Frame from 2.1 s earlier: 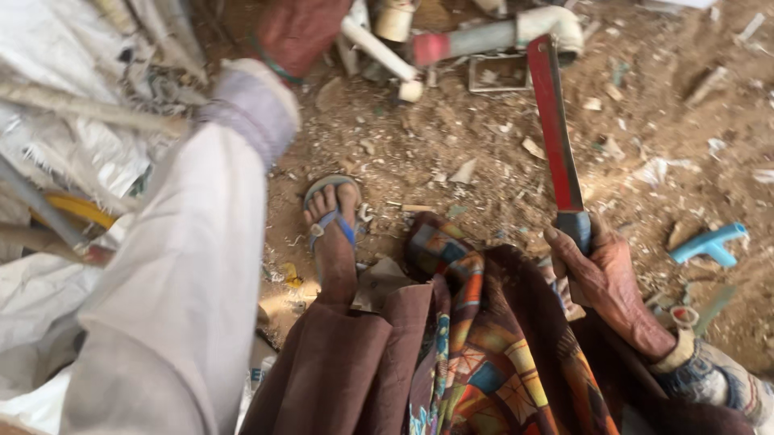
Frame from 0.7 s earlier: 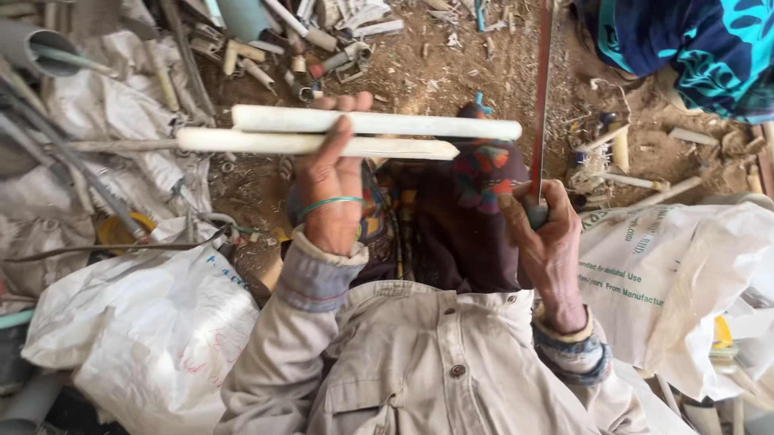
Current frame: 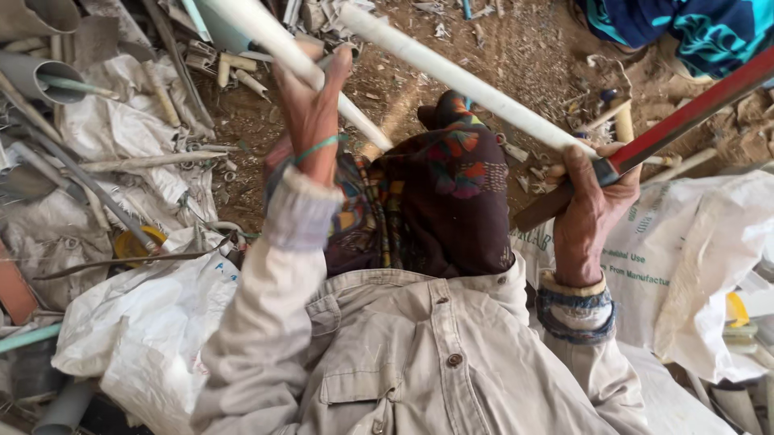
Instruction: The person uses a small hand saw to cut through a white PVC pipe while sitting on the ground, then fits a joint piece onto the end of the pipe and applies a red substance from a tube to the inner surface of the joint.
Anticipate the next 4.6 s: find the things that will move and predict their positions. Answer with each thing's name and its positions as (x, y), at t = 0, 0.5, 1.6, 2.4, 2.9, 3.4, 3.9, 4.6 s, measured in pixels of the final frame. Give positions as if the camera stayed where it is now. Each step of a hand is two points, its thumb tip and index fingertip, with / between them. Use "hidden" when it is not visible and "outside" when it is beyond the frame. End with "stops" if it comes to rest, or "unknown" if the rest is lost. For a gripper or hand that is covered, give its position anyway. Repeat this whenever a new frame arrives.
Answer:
red saw blade with taped handle: (653, 140) (635, 125) (377, 135) (411, 128) (433, 123) (391, 153) (443, 123) (424, 132)
white PVC pipe: (469, 85) (425, 121) (358, 117) (355, 156) (356, 159) (347, 138) (341, 142) (334, 165)
cream PVC pipe with slanted end: (308, 73) (401, 104) stops
left hand: (350, 57)/(306, 40) (249, 21)/(306, 31) (208, 159)/(240, 158) (297, 174)/(315, 172) (277, 154)/(302, 165) (230, 107)/(258, 118) (216, 122)/(243, 130) (288, 196)/(308, 199)
right hand: (576, 151)/(596, 150) (565, 161)/(577, 153) (428, 185)/(427, 182) (438, 172)/(435, 187) (438, 174)/(431, 194) (414, 206)/(413, 205) (439, 170)/(430, 183) (429, 177)/(421, 195)

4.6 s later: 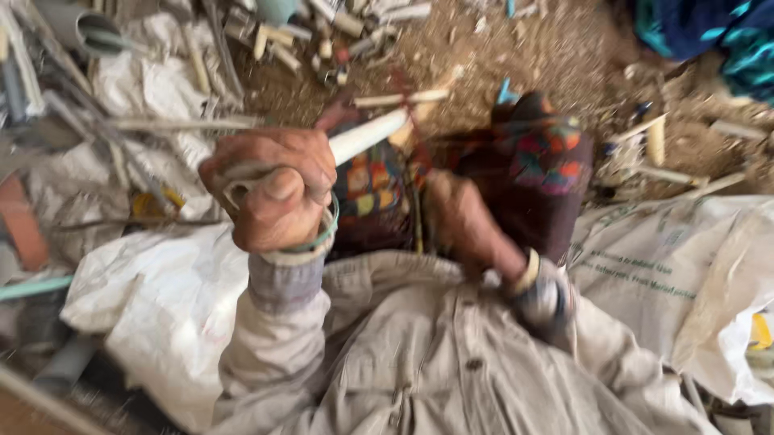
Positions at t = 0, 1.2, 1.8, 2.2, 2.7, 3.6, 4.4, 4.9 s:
red saw blade with taped handle: (417, 139) (486, 130) (522, 117) (547, 93) (443, 137) (438, 128) (378, 152) (390, 173)
white PVC pipe: (333, 150) (333, 182) (404, 188) (363, 159) (315, 174) (300, 149) (310, 178) (308, 180)
left hand: (287, 178)/(306, 184) (224, 228)/(268, 224) (330, 243)/(353, 213) (265, 175)/(280, 154) (211, 189)/(272, 170) (145, 186)/(255, 170) (236, 197)/(283, 187) (250, 222)/(290, 208)
right hand: (423, 183)/(416, 200) (484, 158)/(464, 182) (506, 121)/(486, 125) (522, 120)/(479, 116) (435, 182)/(441, 185) (423, 189)/(421, 182) (407, 211)/(408, 211) (447, 205)/(441, 191)

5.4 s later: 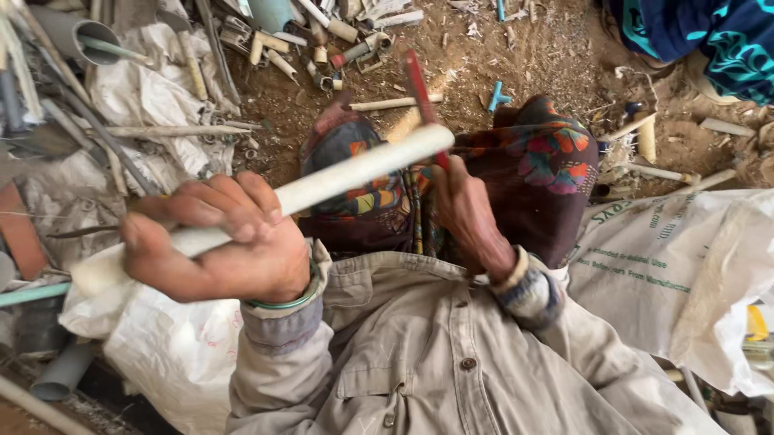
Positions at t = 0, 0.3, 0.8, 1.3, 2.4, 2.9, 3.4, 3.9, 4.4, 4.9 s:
red saw blade with taped handle: (433, 133) (465, 149) (633, 110) (484, 112) (420, 169) (445, 136) (402, 166) (398, 157) (437, 151) (416, 204)
white PVC pipe: (278, 202) (280, 197) (529, 126) (434, 155) (389, 159) (356, 127) (382, 126) (397, 137) (398, 144) (412, 247)
left hand: (138, 240)/(211, 229) (133, 230)/(191, 209) (431, 180)/(435, 198) (441, 155)/(433, 129) (286, 185)/(260, 155) (238, 177)/(217, 150) (315, 162)/(288, 134) (328, 171)/(303, 139) (321, 220)/(302, 186) (395, 359)/(397, 347)
right hand: (438, 184)/(443, 169) (459, 161)/(445, 170) (562, 113)/(572, 111) (453, 172)/(461, 155) (437, 202)/(428, 215) (428, 191)/(430, 189) (397, 200)/(392, 207) (390, 209)/(384, 227) (444, 204)/(439, 206) (468, 243)/(472, 243)

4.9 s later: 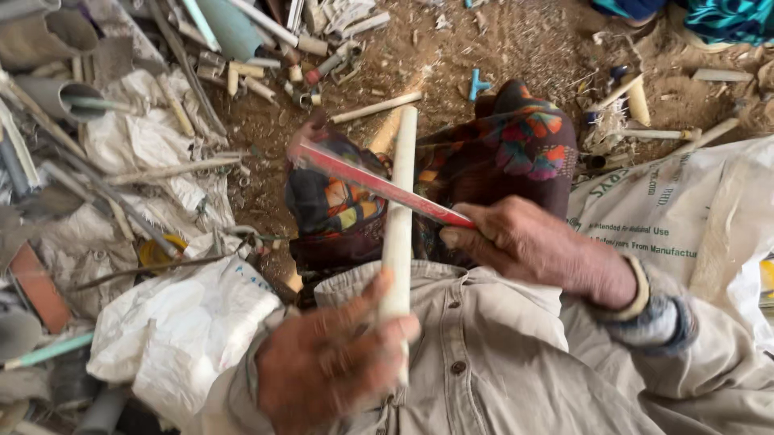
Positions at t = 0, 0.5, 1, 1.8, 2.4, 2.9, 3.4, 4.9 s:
red saw blade with taped handle: (405, 198) (522, 97) outside outside outside (675, 1) (645, 0) outside
white PVC pipe: (398, 242) (398, 195) (491, 163) hidden hidden hidden hidden hidden
grey pipe with red socket and white elbow: (330, 63) (330, 63) (330, 63) (330, 63) (330, 63) (330, 63) (400, 16) (373, 1)
left hand: (395, 356)/(390, 344) (479, 270)/(493, 236) (434, 202)/(432, 186) (549, 194)/(539, 169) (488, 49)/(483, 57) (421, 75)/(424, 61) (382, 46)/(378, 40) (394, 40)/(400, 34)
right hand: (462, 231)/(468, 231) (505, 149)/(488, 144) (735, 182)/outside outside outside (680, 18)/(649, 17) (652, 46)/(613, 43) outside

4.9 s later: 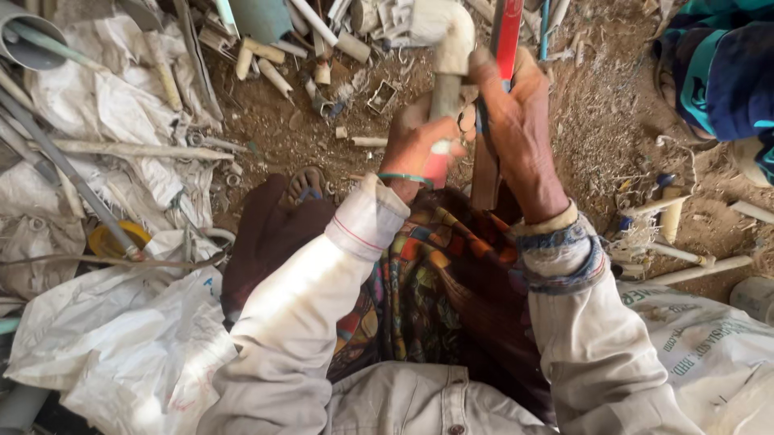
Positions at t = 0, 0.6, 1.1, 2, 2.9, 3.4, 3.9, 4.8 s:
red saw blade with taped handle: (499, 73) (491, 78) (461, 108) (550, 71) (587, 85) (610, 97) (590, 92) (550, 113)
grey pipe with red socket and white elbow: (446, 97) (373, 70) (370, 92) (436, 104) (481, 118) (489, 125) (450, 69) (504, 108)
left hand: (455, 119)/(465, 104) (375, 34)/(399, 37) (404, 41)/(437, 25) (466, 116)/(454, 89) (496, 153)/(508, 146) (514, 165)/(526, 127) (472, 84)/(466, 42) (486, 137)/(501, 77)
right hand: (483, 55)/(478, 62) (466, 67)/(461, 90) (427, 122)/(440, 107) (544, 79)/(525, 85) (595, 87)/(554, 102) (623, 104)/(565, 113) (541, 111)/(536, 117) (505, 105)/(521, 89)

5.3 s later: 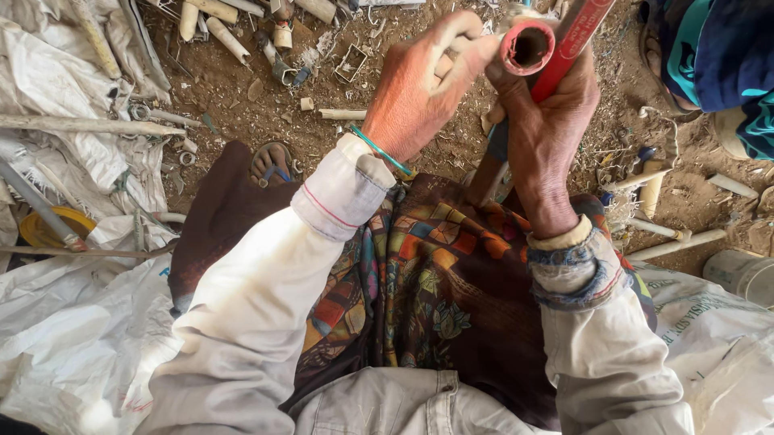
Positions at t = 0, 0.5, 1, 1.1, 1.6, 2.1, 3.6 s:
red saw blade with taped handle: (554, 70) (542, 58) (508, 60) (503, 62) (533, 70) (523, 63) (521, 68)
grey pipe with red socket and white elbow: (525, 54) (517, 58) (512, 67) (508, 67) (509, 65) (505, 62) (503, 67)
left hand: (483, 47)/(481, 39) (495, 54)/(474, 53) (464, 64)/(449, 67) (462, 67)/(448, 68) (467, 57)/(464, 77) (460, 63)/(456, 77) (472, 60)/(462, 64)
right hand: (495, 59)/(525, 35) (488, 63)/(521, 36) (487, 83)/(500, 37) (486, 86)/(497, 38) (482, 85)/(505, 43) (485, 80)/(510, 30) (477, 89)/(493, 57)

